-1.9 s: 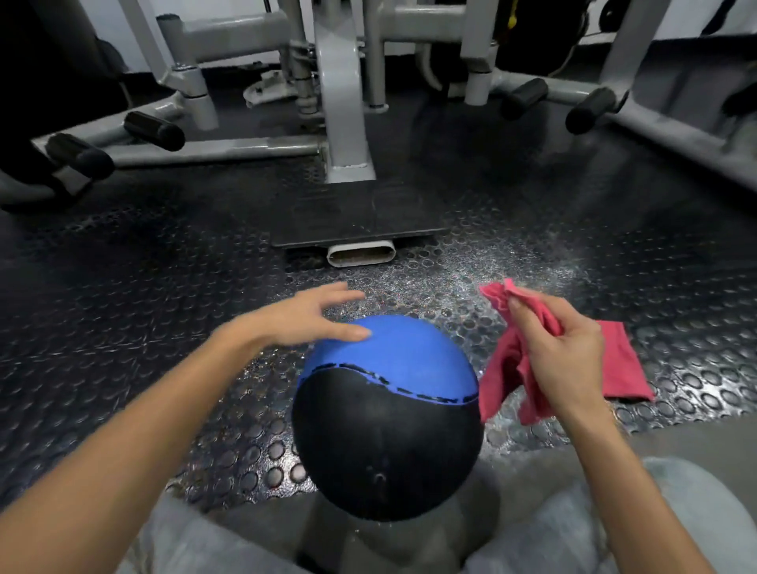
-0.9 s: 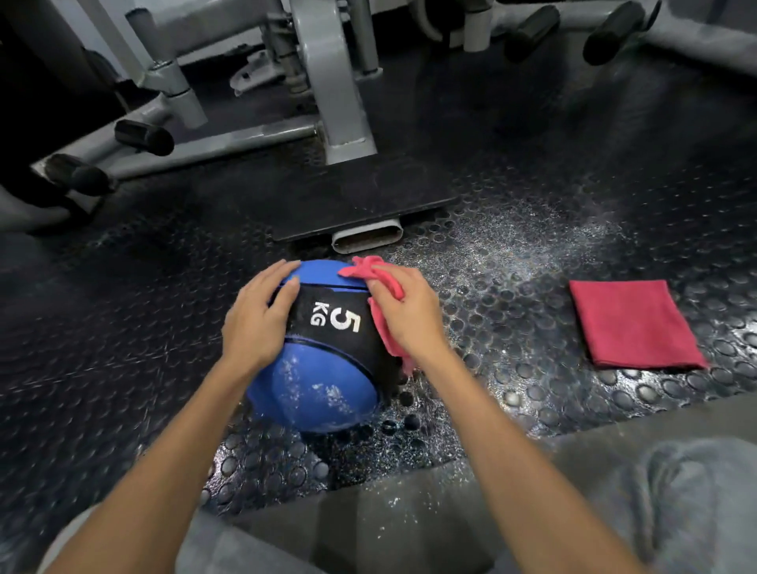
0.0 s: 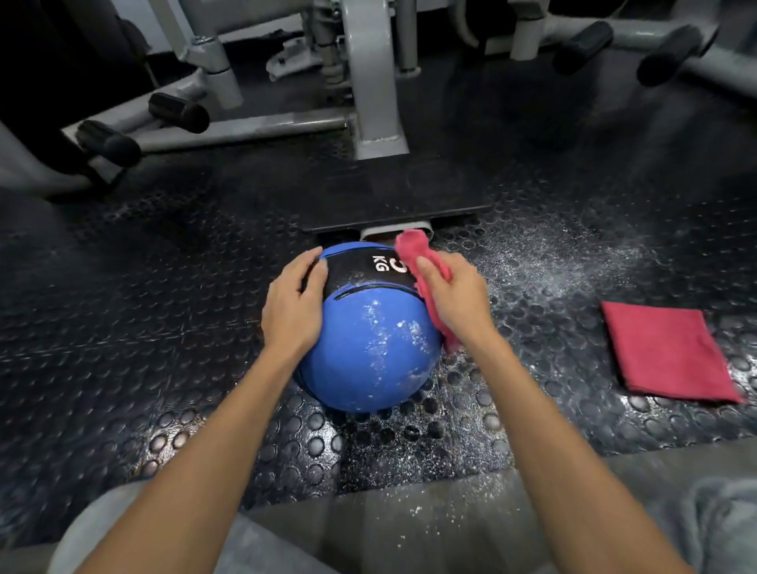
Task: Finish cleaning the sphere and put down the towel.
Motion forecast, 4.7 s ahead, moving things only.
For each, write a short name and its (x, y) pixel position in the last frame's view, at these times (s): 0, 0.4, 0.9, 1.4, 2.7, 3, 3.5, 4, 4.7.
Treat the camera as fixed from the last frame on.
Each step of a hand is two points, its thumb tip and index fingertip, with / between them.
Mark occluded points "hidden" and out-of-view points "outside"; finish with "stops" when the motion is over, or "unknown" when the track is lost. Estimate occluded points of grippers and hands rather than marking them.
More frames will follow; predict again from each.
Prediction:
blue and black medicine ball: (361, 327) (361, 327) (361, 322) (377, 322) (372, 317) (377, 312) (372, 309) (371, 309) (361, 307)
crumpled pink towel: (423, 272) (408, 279) (388, 276) (425, 283) (383, 275) (433, 261) (422, 248) (403, 257) (355, 237)
left hand: (316, 261)/(320, 246) (306, 265)/(311, 250) (326, 255)/(319, 241) (359, 250)/(350, 234) (353, 244)/(347, 229) (359, 234)/(353, 224) (340, 234)/(334, 225) (341, 233)/(336, 223) (319, 252)/(298, 249)
right hand: (419, 254)/(416, 250) (408, 277)/(403, 270) (389, 280)/(389, 272) (426, 279)/(425, 277) (377, 292)/(375, 286) (427, 264)/(427, 264) (414, 255)/(417, 256) (395, 267)/(392, 261) (349, 228)/(347, 221)

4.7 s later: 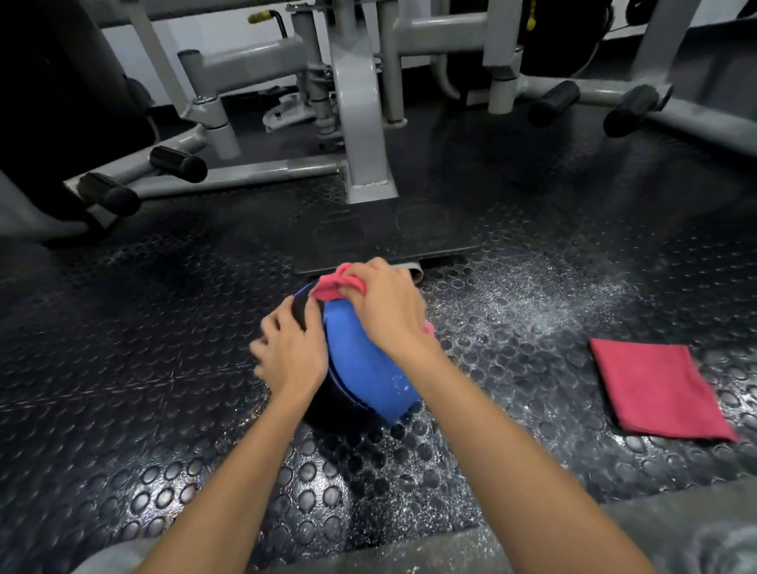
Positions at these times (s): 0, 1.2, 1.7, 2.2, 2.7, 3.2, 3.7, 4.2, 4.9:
blue and black medicine ball: (352, 353) (359, 424) (346, 428) (354, 428) (356, 437) (359, 446) (359, 455) (358, 461) (376, 460)
crumpled pink towel: (345, 285) (450, 376) (502, 378) (405, 385) (428, 389) (418, 392) (451, 411) (429, 404) (476, 405)
left hand: (310, 299)/(290, 296) (338, 339)/(312, 328) (294, 353)/(286, 341) (322, 349)/(303, 333) (328, 369)/(304, 342) (335, 390)/(307, 354) (336, 413)/(307, 373) (332, 424)/(307, 379) (366, 416)/(338, 367)
right hand: (339, 277)/(337, 269) (443, 370)/(438, 359) (495, 362)/(493, 339) (394, 387)/(395, 374) (412, 382)/(416, 368) (394, 397)/(392, 385) (435, 396)/(432, 389) (405, 417)/(407, 400) (461, 385)/(459, 375)

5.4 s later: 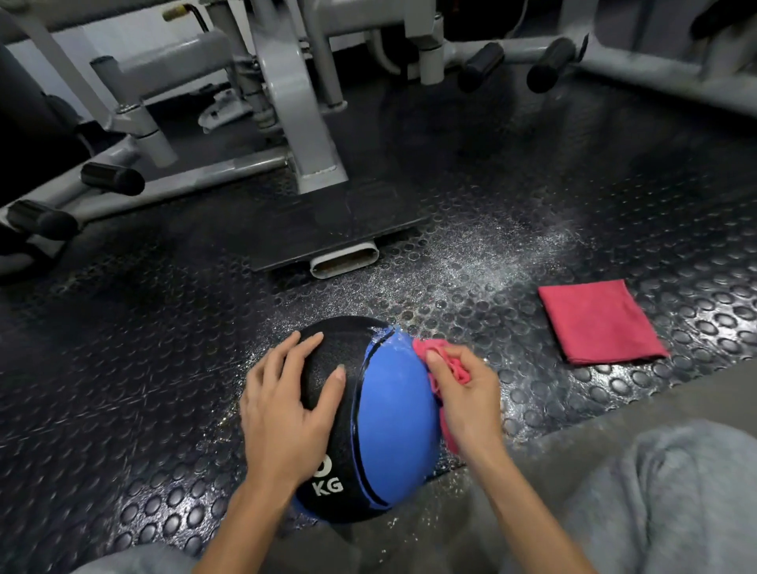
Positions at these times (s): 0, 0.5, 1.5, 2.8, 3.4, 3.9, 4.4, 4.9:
blue and black medicine ball: (344, 419) (349, 415) (346, 397) (346, 412) (349, 418) stops
crumpled pink towel: (440, 369) (445, 368) (425, 341) (432, 355) (426, 348) (423, 360) (425, 359) (411, 359)
left hand: (339, 369)/(323, 330) (346, 338)/(337, 321) (334, 300)/(322, 295) (326, 325)/(320, 310) (341, 338)/(338, 313) (344, 345)/(345, 319) (349, 341)/(352, 319) (336, 331)/(349, 318)
right hand: (423, 343)/(418, 347) (433, 345)/(429, 346) (410, 334)/(408, 329) (423, 340)/(419, 337) (417, 337)/(411, 332) (406, 348)/(405, 347) (412, 336)/(406, 338) (395, 353)/(396, 348)

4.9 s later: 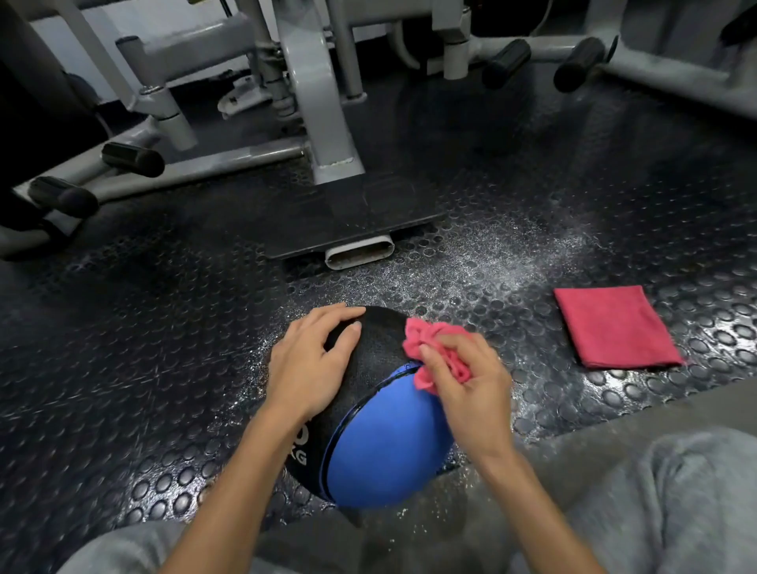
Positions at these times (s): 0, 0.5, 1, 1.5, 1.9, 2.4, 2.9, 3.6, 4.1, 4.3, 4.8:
blue and black medicine ball: (364, 407) (352, 407) (327, 388) (331, 364) (333, 358) (332, 378) (346, 428) (340, 425) (341, 421) (328, 422) (324, 409)
crumpled pink towel: (435, 350) (471, 385) (407, 355) (420, 366) (376, 346) (396, 353) (444, 345) (438, 390) (443, 384) (411, 362) (408, 359)
left hand: (360, 320)/(371, 307) (324, 322)/(344, 310) (329, 326)/(326, 295) (333, 272)/(331, 269) (318, 266)/(315, 267) (323, 297)/(310, 282) (295, 338)/(284, 315) (297, 331)/(313, 324) (297, 325)/(311, 320) (290, 330)/(309, 327) (284, 321)/(307, 328)
right hand: (420, 343)/(419, 339) (464, 348)/(456, 349) (403, 344)/(401, 334) (413, 350)/(410, 341) (358, 356)/(358, 347) (391, 339)/(389, 325) (441, 322)/(435, 302) (427, 359)/(419, 364) (432, 363)/(427, 362) (374, 380)/(375, 367) (381, 365)/(382, 355)

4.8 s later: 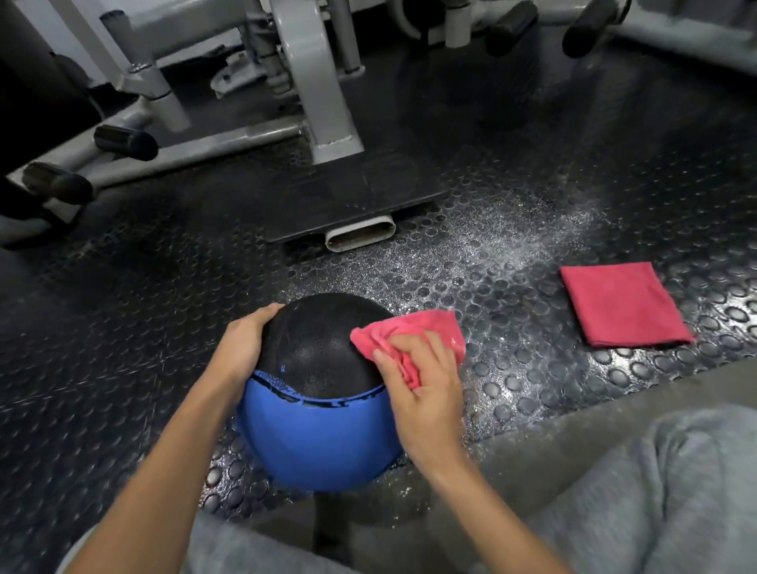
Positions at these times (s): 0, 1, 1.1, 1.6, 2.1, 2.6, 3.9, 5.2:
blue and black medicine ball: (325, 392) (369, 411) (367, 413) (375, 415) (395, 415) (402, 416) (402, 358) (385, 323)
crumpled pink towel: (408, 341) (413, 339) (442, 341) (426, 328) (416, 312) (446, 317) (454, 310) (469, 318)
left hand: (282, 305)/(305, 312) (299, 316)/(313, 309) (294, 330)/(312, 328) (318, 321)/(344, 308) (354, 309)/(357, 296) (367, 307)/(385, 295) (410, 293)/(399, 261) (414, 282)/(399, 242)
right hand: (380, 348)/(381, 338) (390, 339)/(392, 326) (427, 313)/(423, 316) (410, 319)/(416, 309) (381, 324)/(389, 303) (418, 307)/(419, 305) (440, 299)/(440, 295) (466, 297)/(460, 297)

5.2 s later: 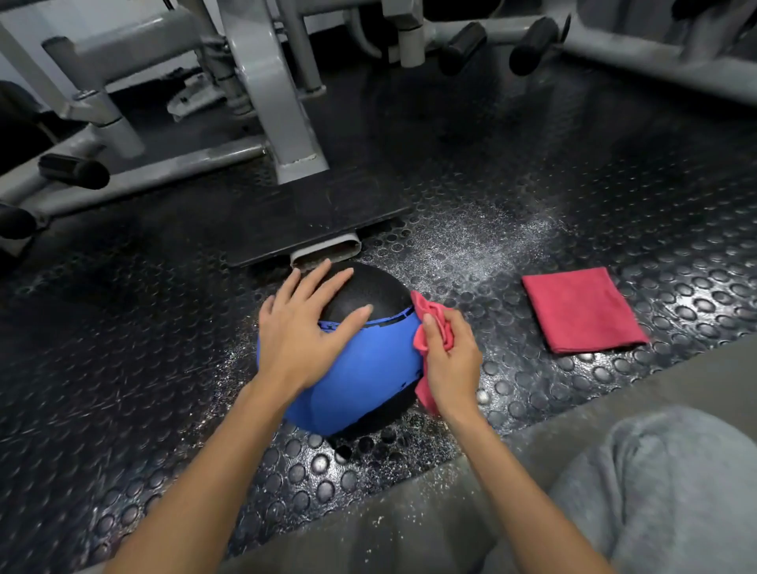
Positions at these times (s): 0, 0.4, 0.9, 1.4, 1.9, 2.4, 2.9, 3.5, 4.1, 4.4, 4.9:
blue and black medicine ball: (342, 350) (343, 341) (306, 366) (274, 431) (267, 451) (280, 451) (293, 439) (272, 449) (284, 445) (294, 442) (300, 445)
crumpled pink towel: (431, 337) (417, 336) (401, 362) (342, 385) (348, 387) (365, 380) (392, 382) (367, 387) (361, 372) (388, 373) (390, 368)
left hand: (367, 308)/(354, 266) (356, 264)/(337, 248) (262, 328)/(219, 320) (218, 337)/(222, 332) (222, 363)/(216, 343) (262, 369)/(258, 338) (294, 353)/(296, 326) (215, 364)/(218, 343) (263, 353)/(259, 330) (277, 355)/(276, 328) (276, 360)/(290, 326)
right hand: (426, 316)/(421, 316) (409, 323)/(410, 319) (394, 339)/(391, 343) (332, 380)/(329, 371) (335, 373)/(331, 361) (347, 351)/(343, 353) (376, 354)/(371, 358) (352, 363)/(348, 358) (333, 359)/(334, 353) (372, 346)/(369, 349) (382, 349)/(377, 344)

